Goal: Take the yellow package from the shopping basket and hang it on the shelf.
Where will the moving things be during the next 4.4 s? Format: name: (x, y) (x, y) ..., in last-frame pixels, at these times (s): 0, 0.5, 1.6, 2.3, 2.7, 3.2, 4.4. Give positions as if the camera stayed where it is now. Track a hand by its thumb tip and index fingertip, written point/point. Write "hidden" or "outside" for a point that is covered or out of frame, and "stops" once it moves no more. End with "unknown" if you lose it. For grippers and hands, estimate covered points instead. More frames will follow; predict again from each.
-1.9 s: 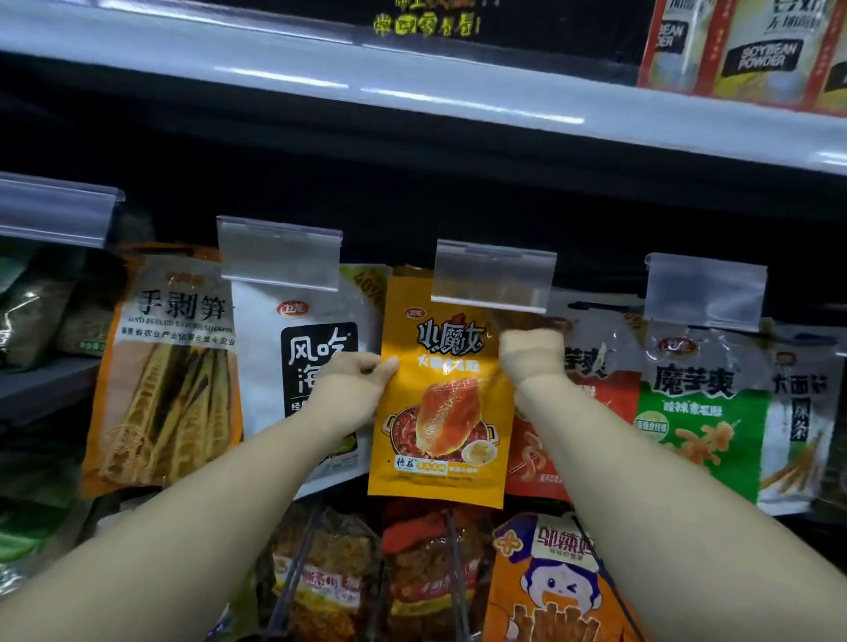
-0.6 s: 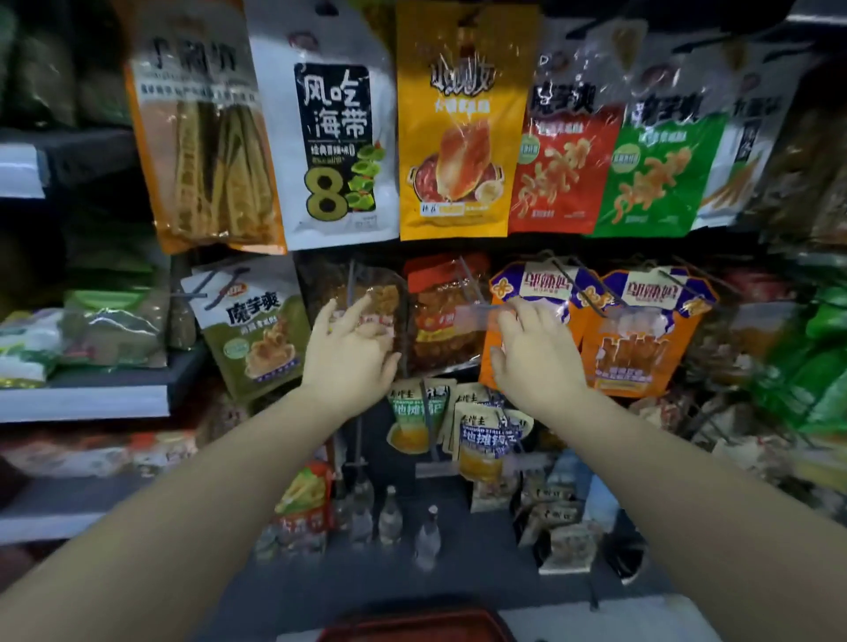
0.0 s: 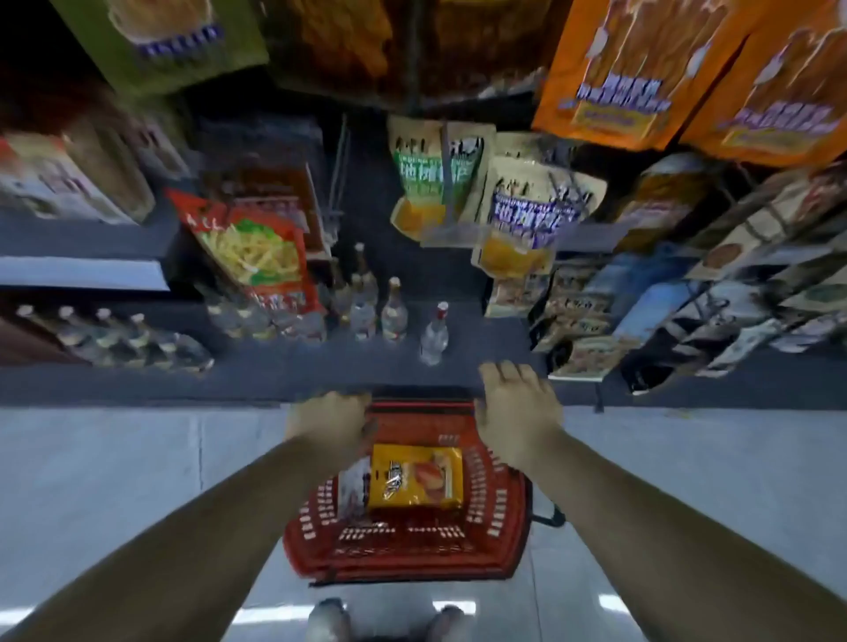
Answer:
yellow snack package: (416, 477) (416, 477) (411, 464) (406, 424) (411, 411) (440, 265) hidden
left hand: (380, 407)/(370, 399) (372, 484)/(362, 485) (383, 443)/(383, 446) (393, 432)/(397, 429) (389, 410)/(394, 407) (377, 265)/(390, 266) unknown
right hand: (479, 398)/(483, 362) (426, 468)/(424, 444) (421, 468)/(421, 446) (412, 435)/(415, 423) (421, 416)/(423, 411) (478, 265)/(470, 259) unknown

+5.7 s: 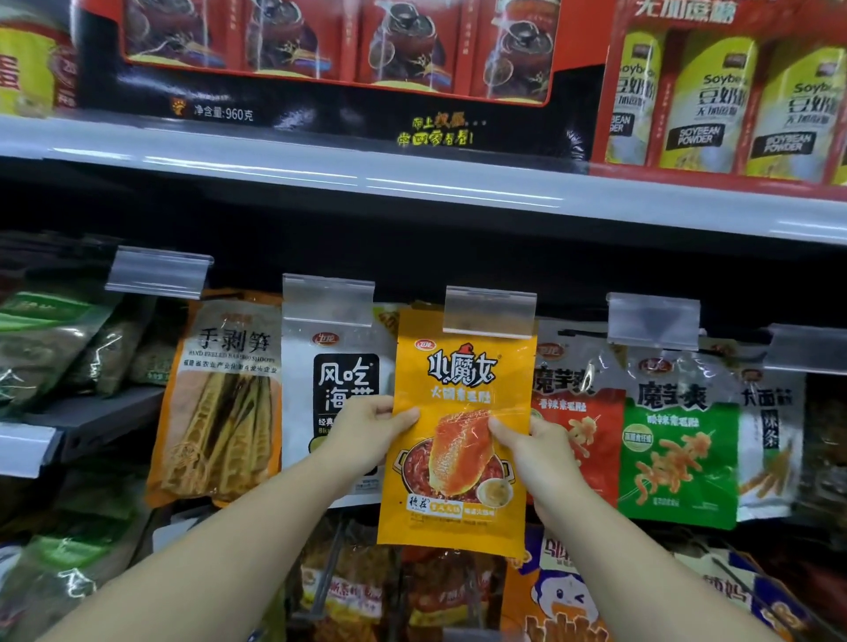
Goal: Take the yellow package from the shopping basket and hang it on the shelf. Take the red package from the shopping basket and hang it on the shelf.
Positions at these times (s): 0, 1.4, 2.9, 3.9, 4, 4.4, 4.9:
yellow snack package: (458, 432) (459, 404) stops
left hand: (417, 407)/(426, 413) (382, 497)/(374, 500) outside outside outside outside outside
right hand: (488, 416)/(480, 425) (517, 518)/(520, 500) outside outside outside outside outside

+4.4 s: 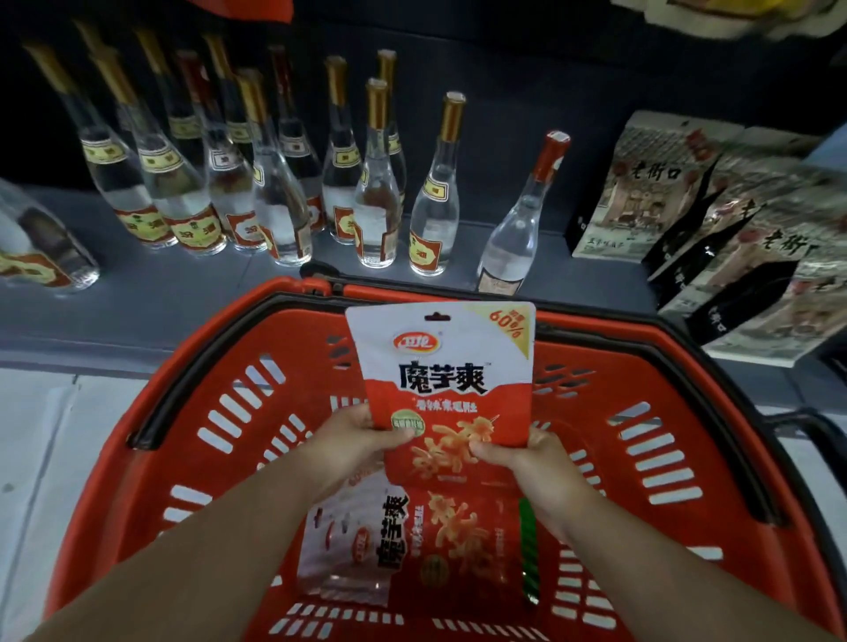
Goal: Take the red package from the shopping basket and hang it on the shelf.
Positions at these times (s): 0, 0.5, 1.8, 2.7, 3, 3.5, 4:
red and white snack package: (446, 397) (465, 331) hidden hidden hidden hidden hidden
left hand: (418, 442)/(419, 426) (413, 359)/(420, 352) unknown
right hand: (467, 451)/(468, 428) (490, 379)/(482, 374) unknown

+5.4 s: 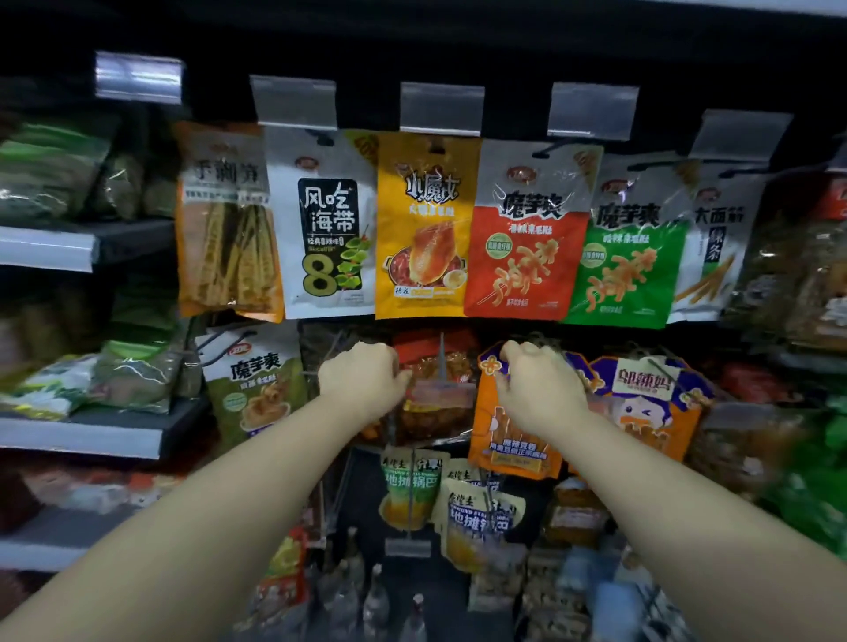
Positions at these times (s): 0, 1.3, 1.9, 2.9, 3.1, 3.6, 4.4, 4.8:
red and white snack package: hidden outside outside outside outside (363, 543) (442, 334) (551, 255)
left hand: (412, 363)/(395, 370) outside outside outside outside (316, 555)/(306, 562) (393, 324)/(393, 323) (499, 262)/(493, 262)
right hand: (495, 368)/(506, 357) outside outside outside outside (393, 568)/(392, 567) (488, 338)/(490, 339) (600, 261)/(598, 260)

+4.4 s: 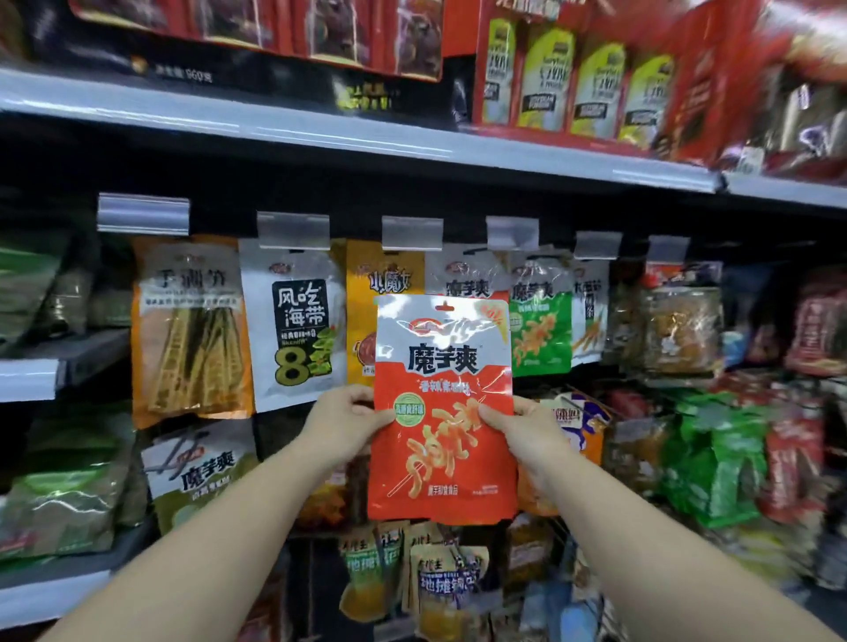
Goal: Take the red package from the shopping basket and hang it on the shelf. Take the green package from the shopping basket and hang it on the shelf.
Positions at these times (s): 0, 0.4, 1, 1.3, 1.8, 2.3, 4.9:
red and white snack package: (443, 408) (507, 333) (505, 313) (496, 314) (506, 319) (488, 314) hidden
left hand: (396, 406)/(393, 404) (464, 342)/(458, 342) (460, 324)/(451, 324) (445, 322)/(446, 328) (455, 322)/(454, 332) (443, 319)/(441, 327) outside
right hand: (473, 404)/(473, 405) (532, 334)/(531, 333) (518, 319)/(519, 316) (511, 320)/(509, 319) (523, 319)/(521, 317) (503, 319)/(500, 323) outside

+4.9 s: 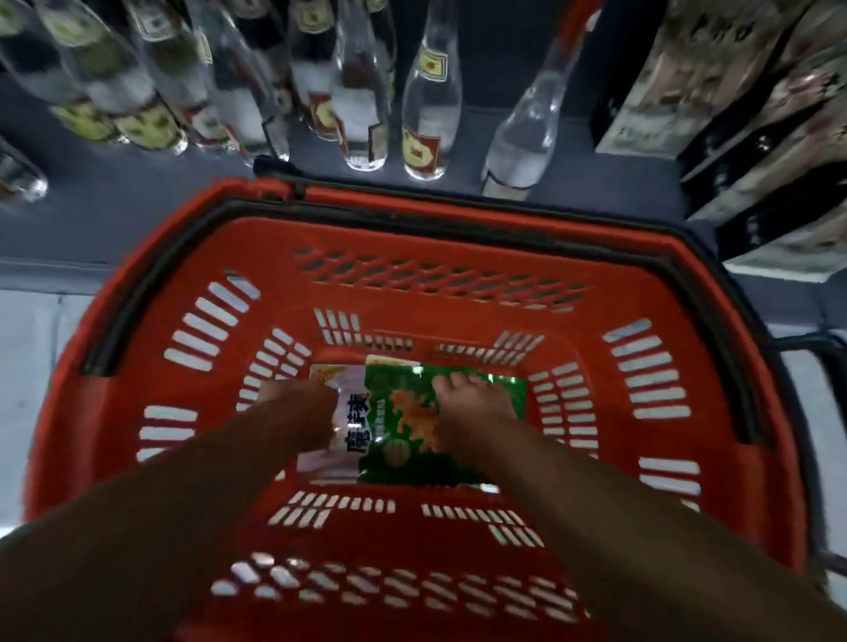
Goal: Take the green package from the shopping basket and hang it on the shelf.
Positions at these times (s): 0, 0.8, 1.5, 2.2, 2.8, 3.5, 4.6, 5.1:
green and white snack package: (404, 424) (394, 434) (427, 329) outside hidden hidden hidden hidden
left hand: (327, 423)/(322, 406) (350, 399)/(330, 351) (375, 407)/(380, 370) (460, 40)/(471, 42) unknown
right hand: (442, 425)/(438, 377) (442, 417)/(431, 383) (444, 396)/(453, 365) (672, 114)/(673, 86) unknown

